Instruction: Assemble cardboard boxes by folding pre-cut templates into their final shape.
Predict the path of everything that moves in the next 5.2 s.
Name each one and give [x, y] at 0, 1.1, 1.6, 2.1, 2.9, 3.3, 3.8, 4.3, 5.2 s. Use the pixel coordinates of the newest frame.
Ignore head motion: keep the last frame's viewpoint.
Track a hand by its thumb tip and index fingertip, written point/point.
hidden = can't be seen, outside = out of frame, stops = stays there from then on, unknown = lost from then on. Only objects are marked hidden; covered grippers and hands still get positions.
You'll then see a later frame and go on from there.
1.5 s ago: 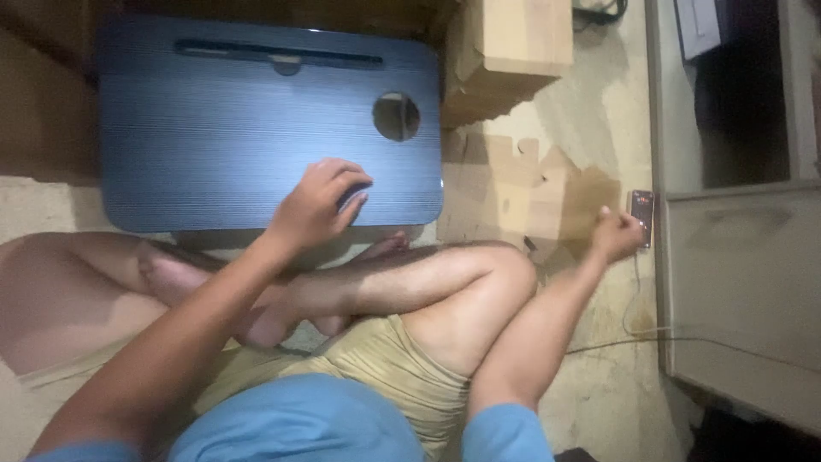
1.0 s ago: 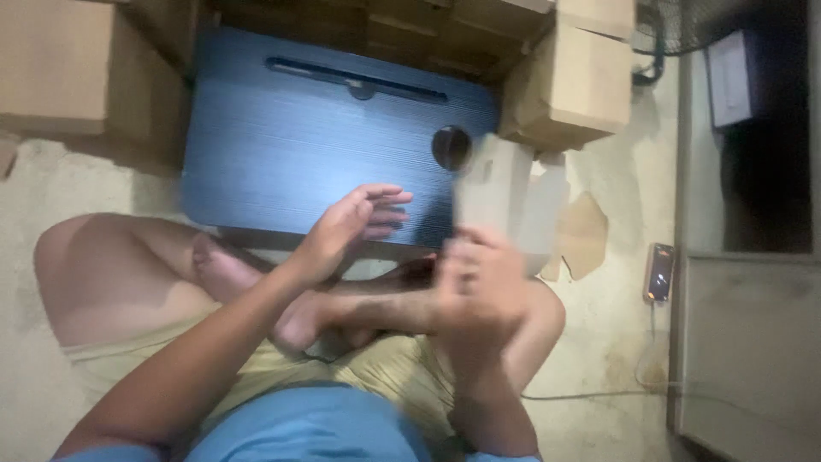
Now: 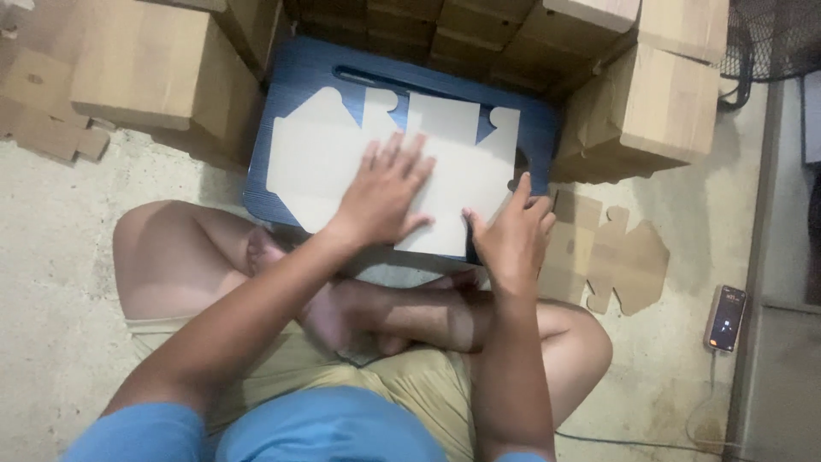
pre-cut cardboard box template: [395, 173] [386, 169] [388, 172] [386, 172] [412, 177] [412, 166] stops
left hand: [432, 222]/[434, 160] [441, 205]/[448, 160] [429, 208]/[449, 160] [424, 183]/[442, 144] [350, 130]/[382, 121] [398, 186]/[399, 147] [416, 202]/[421, 162] [416, 200]/[422, 161] [423, 206]/[376, 142]
right hand: [466, 215]/[528, 178] [404, 247]/[445, 209] [419, 190]/[462, 160] [419, 214]/[479, 169] [465, 201]/[450, 175] [397, 233]/[417, 186] [402, 194]/[445, 158] [405, 234]/[437, 205] [410, 210]/[458, 165]

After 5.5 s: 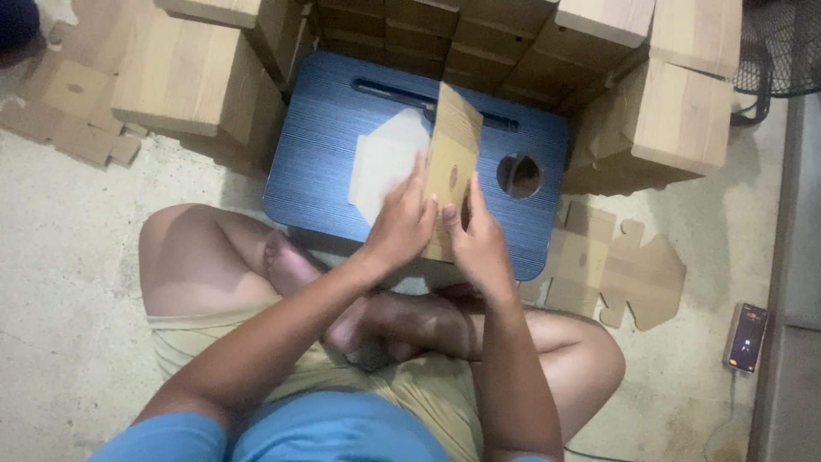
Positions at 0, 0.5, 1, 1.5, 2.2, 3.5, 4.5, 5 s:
pre-cut cardboard box template: [436, 173] [445, 188] [443, 186] [432, 181] [445, 180] [451, 179] [409, 177] [407, 173]
left hand: [431, 195]/[419, 141] [496, 238]/[500, 194] [395, 192]/[364, 147] [345, 132]/[343, 127] [451, 231]/[423, 169] [379, 219]/[390, 160] [460, 230]/[481, 202] [459, 235]/[481, 202]
right hand: [446, 196]/[475, 173] [501, 204]/[490, 214] [509, 200]/[516, 207] [468, 218]/[484, 186] [446, 228]/[451, 187] [502, 227]/[520, 176] [512, 253]/[495, 214] [483, 228]/[514, 176]

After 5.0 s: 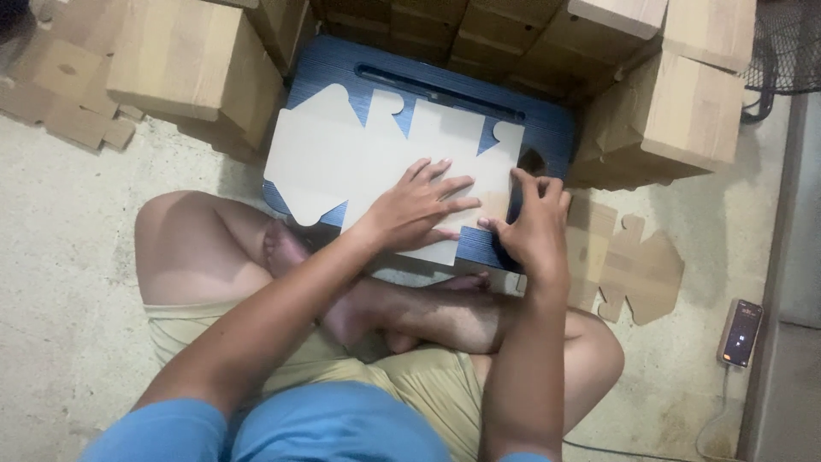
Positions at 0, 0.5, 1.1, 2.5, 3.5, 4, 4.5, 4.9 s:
pre-cut cardboard box template: [408, 169] [406, 169] [407, 169] [399, 180] [413, 206] [412, 190] stops
left hand: [459, 235]/[483, 202] [460, 253]/[465, 230] [468, 243]/[465, 229] [440, 213]/[455, 191] [426, 241]/[433, 200] [430, 215]/[432, 168] [416, 203]/[430, 169] [418, 197]/[430, 169]
right hand: [484, 227]/[517, 175] [477, 228]/[521, 140] [486, 215]/[535, 140] [481, 182]/[496, 158] [444, 189]/[468, 155] [430, 203]/[440, 182] [444, 229]/[476, 195] [430, 256]/[420, 221]

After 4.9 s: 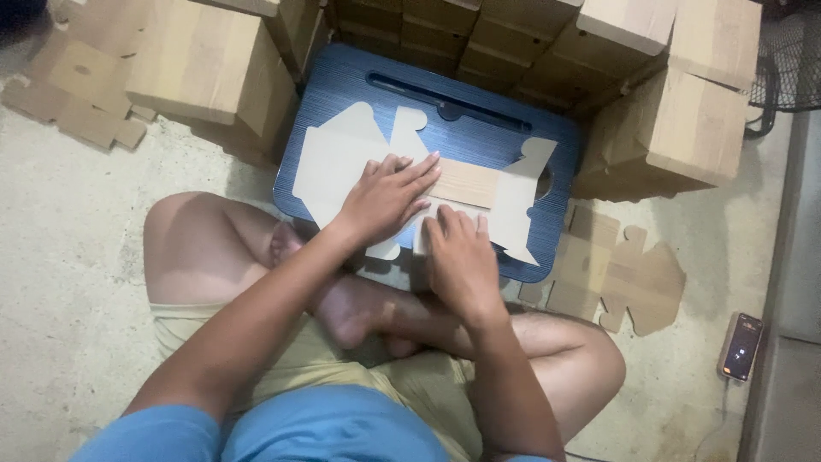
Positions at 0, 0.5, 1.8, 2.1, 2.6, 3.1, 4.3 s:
pre-cut cardboard box template: [423, 193] [422, 192] [449, 209] stops
left hand: [428, 199]/[439, 172] [428, 209]/[437, 175] [417, 213]/[425, 190] [416, 212]/[424, 188] [419, 209]/[419, 179] [411, 210]/[417, 178] [348, 183]/[359, 174]
right hand: [437, 259]/[428, 223] [447, 228]/[466, 174] [435, 184]/[460, 143] [437, 183]/[464, 139] [446, 205]/[435, 175] [457, 236]/[430, 190] [383, 245]/[387, 185]

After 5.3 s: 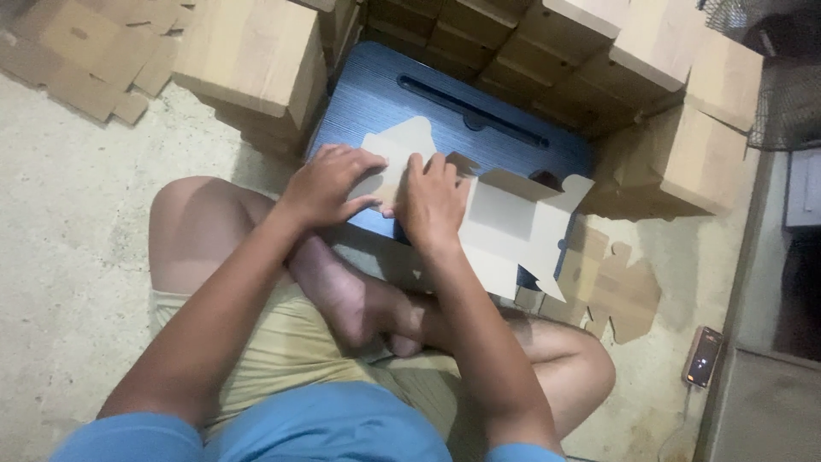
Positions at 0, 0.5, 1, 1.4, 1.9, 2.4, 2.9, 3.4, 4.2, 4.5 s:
pre-cut cardboard box template: [468, 216] [468, 216] [470, 216] [469, 211] [470, 210] [467, 187] [454, 202] [465, 173] [432, 171] [436, 175]
left hand: [376, 200]/[383, 166] [377, 198]/[383, 168] [380, 189]/[382, 176] [381, 192]/[377, 158] [377, 190]/[381, 160] [379, 211]/[368, 185] [398, 227]/[392, 201] [398, 223]/[414, 222] [433, 239]/[440, 232] [457, 228]/[458, 217]
right hand: [394, 215]/[414, 170] [401, 165]/[405, 120] [409, 163]/[406, 106] [393, 190]/[397, 161] [402, 180]/[395, 159] [406, 271]/[398, 221] [460, 292]/[461, 284] [551, 221]/[527, 216] [538, 186]/[536, 175] [514, 269]/[522, 221]

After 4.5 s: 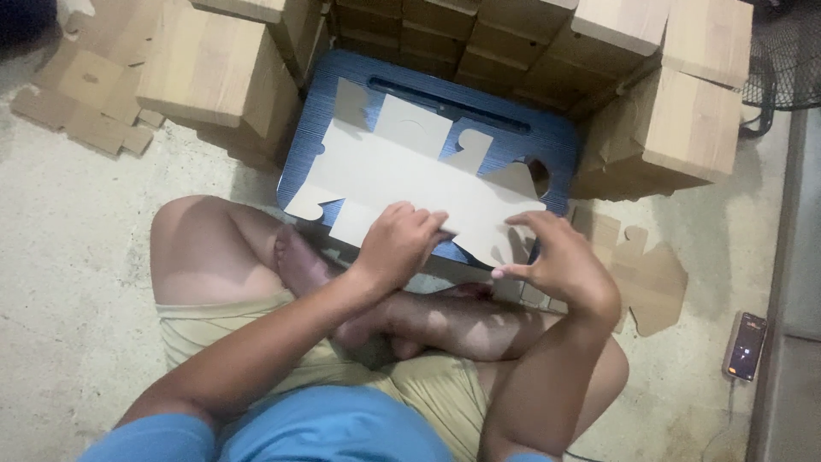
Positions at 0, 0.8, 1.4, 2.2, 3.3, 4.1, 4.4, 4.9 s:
pre-cut cardboard box template: [413, 182] [417, 170] [433, 171] [459, 163] [462, 164] [467, 164] stops
left hand: [441, 234]/[441, 222] [388, 260]/[401, 185] [400, 197]/[403, 201] [421, 202]/[434, 201] [378, 233]/[390, 178] [405, 203]/[407, 201] [413, 195]/[412, 193] [417, 200]/[416, 203]
right hand: [498, 272]/[505, 222] [491, 217]/[505, 191] [482, 238]/[470, 218] [461, 200]/[463, 202] [445, 201]/[451, 216] stops

